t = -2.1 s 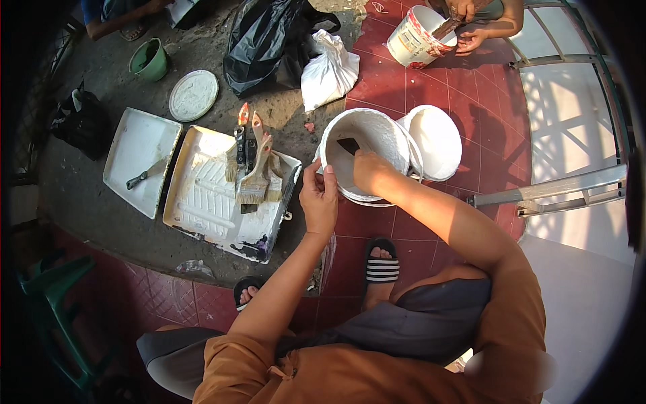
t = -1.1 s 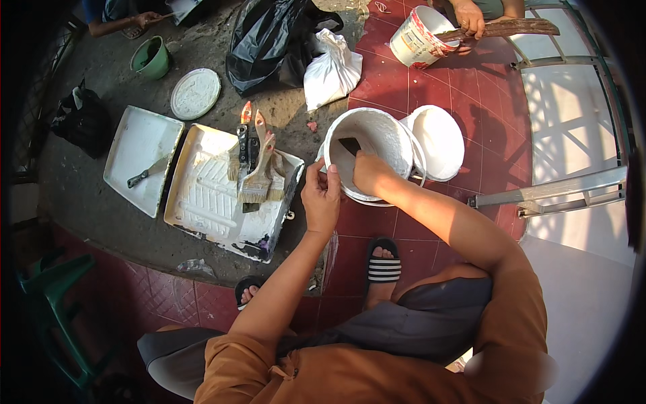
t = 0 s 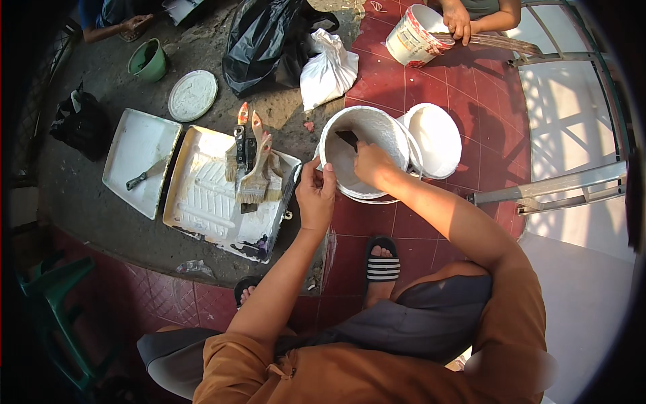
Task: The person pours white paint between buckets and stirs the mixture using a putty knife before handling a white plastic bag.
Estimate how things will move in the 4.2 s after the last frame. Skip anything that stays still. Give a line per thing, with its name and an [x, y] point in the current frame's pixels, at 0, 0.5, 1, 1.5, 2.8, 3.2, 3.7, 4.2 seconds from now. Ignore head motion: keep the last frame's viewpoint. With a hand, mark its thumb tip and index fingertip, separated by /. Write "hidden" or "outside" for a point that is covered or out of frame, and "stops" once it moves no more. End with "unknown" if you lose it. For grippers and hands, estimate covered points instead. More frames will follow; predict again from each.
plain white plastic bucket: [364, 151] [363, 151] [364, 152] [362, 152] [357, 153] [339, 140] [327, 122] [302, 106]
putty knife with dark handle: [352, 142] [352, 144] [345, 146] [349, 149] [448, 150] [449, 148] [449, 140] [446, 144]
left hand: [329, 166]/[324, 160] [329, 166]/[323, 160] [327, 165]/[325, 162] [323, 165]/[321, 161] [320, 159]/[309, 149] [297, 150]/[286, 134] [284, 137]/[275, 125] [274, 117]/[264, 114]
right hand: [360, 161]/[360, 154] [363, 163]/[361, 153] [362, 163]/[356, 149] [375, 165]/[364, 149] [463, 160]/[461, 147] stops

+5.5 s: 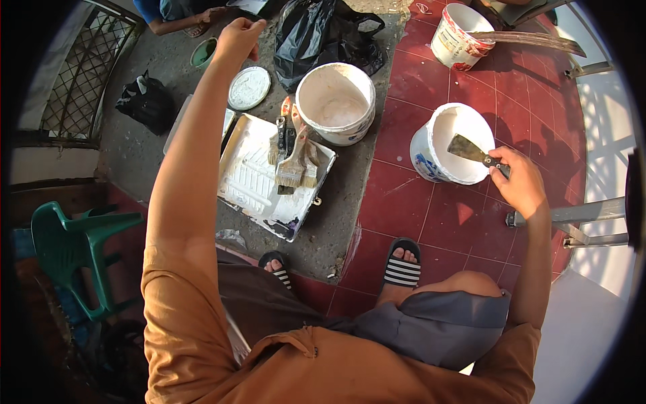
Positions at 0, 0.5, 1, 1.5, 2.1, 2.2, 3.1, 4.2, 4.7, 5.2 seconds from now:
putty knife with dark handle: [477, 155] [476, 142] [307, 199] [289, 213] stops
left hand: [263, 22]/[257, 32] [236, 77]/[232, 77] [237, 89]/[231, 96] [205, 85]/[205, 91] [221, 86]/[218, 95] [219, 90]/[214, 99] [327, 140]/[313, 147] [391, 168]/[388, 169] [433, 182]/[420, 122] [440, 188]/[432, 122]
right hand: [498, 165]/[499, 150] [504, 162]/[504, 146] [333, 210]/[336, 195] [313, 238]/[316, 215] [358, 208]/[364, 189] [371, 195]/[379, 177] [510, 152]/[505, 159] [507, 147]/[495, 154] [493, 155]/[480, 150] [490, 149]/[476, 143]

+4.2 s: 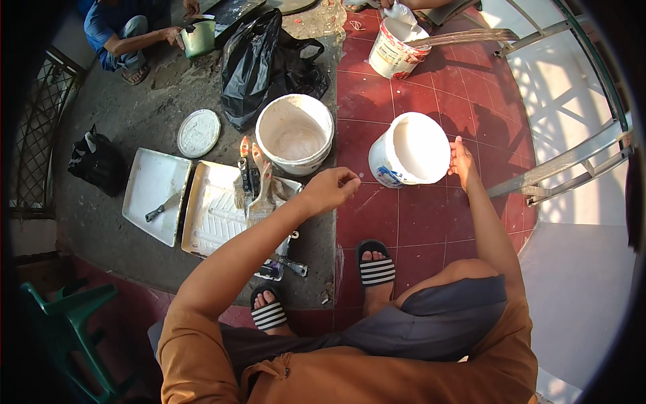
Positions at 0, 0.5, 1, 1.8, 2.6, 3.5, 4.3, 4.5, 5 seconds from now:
white paint bucket with blue label: [410, 150] [412, 150] [415, 152] [385, 133] [348, 117] [346, 114] [346, 113] [346, 113] [366, 118]
left hand: [358, 187]/[354, 188] [397, 189]/[372, 137] [405, 192]/[383, 135] [404, 189]/[349, 138] [393, 167]/[334, 135] [395, 164]/[332, 137] [395, 164]/[327, 137] [395, 164]/[325, 137] [402, 171]/[331, 135]
right hand: [455, 138]/[445, 148] [442, 148]/[428, 147] [438, 144]/[424, 142] [415, 101]/[401, 106] [382, 73]/[373, 86] [381, 72]/[373, 80] [383, 73]/[375, 81] [386, 74]/[377, 80] [403, 82]/[392, 89]

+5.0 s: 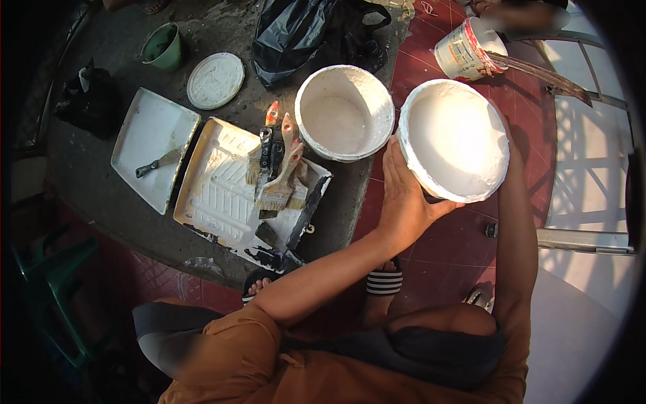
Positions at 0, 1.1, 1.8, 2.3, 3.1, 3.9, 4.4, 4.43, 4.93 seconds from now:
white paint bucket with blue label: [453, 141] [450, 166] [445, 163] stops
left hand: [457, 204]/[397, 137] [444, 206]/[412, 156] [408, 198]/[394, 170] [177, 48]/[171, 66] [183, 87]/[184, 99] [183, 97]/[178, 108] [179, 94]/[178, 105] [179, 94]/[178, 105] [174, 94]/[175, 105]
right hand: [480, 99]/[464, 100] [477, 134]/[461, 137] [495, 162]/[490, 161] [450, 230]/[447, 217] [341, 302]/[344, 273] [346, 297]/[347, 271] [340, 294]/[343, 269] [340, 294]/[343, 269] [333, 299]/[334, 274]

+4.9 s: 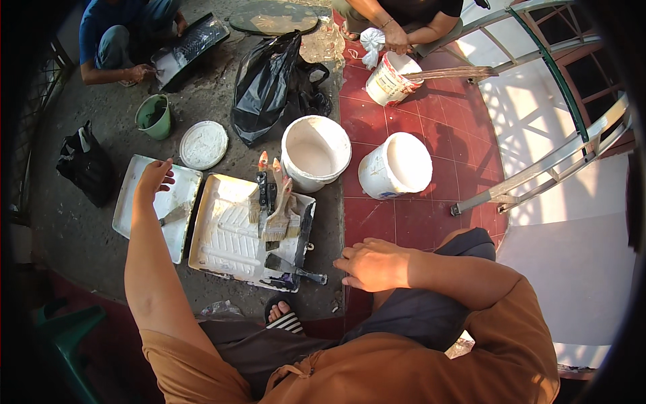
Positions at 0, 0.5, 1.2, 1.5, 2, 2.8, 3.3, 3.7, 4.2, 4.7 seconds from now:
left hand: [170, 158]/[170, 169] [171, 155]/[171, 165] [175, 152]/[175, 162] [174, 153]/[176, 164] [178, 153]/[178, 164] [179, 151]/[179, 163] [180, 150]/[179, 163] [181, 150]/[181, 162] stops

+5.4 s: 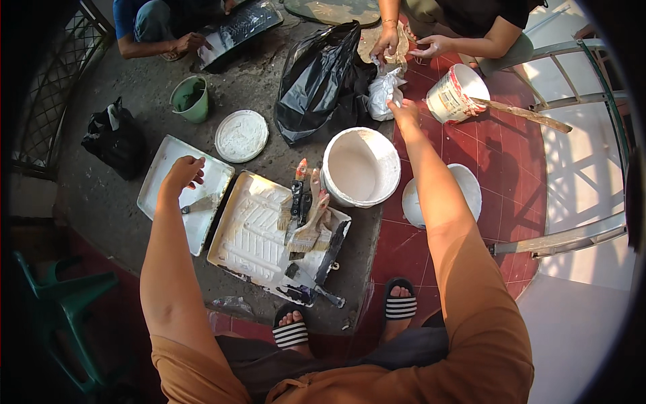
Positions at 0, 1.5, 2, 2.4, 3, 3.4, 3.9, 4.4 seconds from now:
white plastic bag: [385, 95] [399, 94] [452, 87] [478, 215] [441, 252] [441, 260] [485, 278] [446, 233]
left hand: [207, 156]/[205, 167] [229, 135]/[222, 145] [391, 79]/[376, 62] [444, 152]/[446, 137] [432, 156]/[431, 143] [444, 154]/[446, 146] [465, 235]/[459, 166] [451, 203]/[444, 176]
right hand: [390, 99]/[406, 99] [410, 77]/[412, 73] [473, 60]/[463, 48] [511, 142]/[498, 116] [468, 178]/[467, 153] [455, 177]/[447, 169] [530, 168]/[507, 158] [474, 141]/[456, 137]

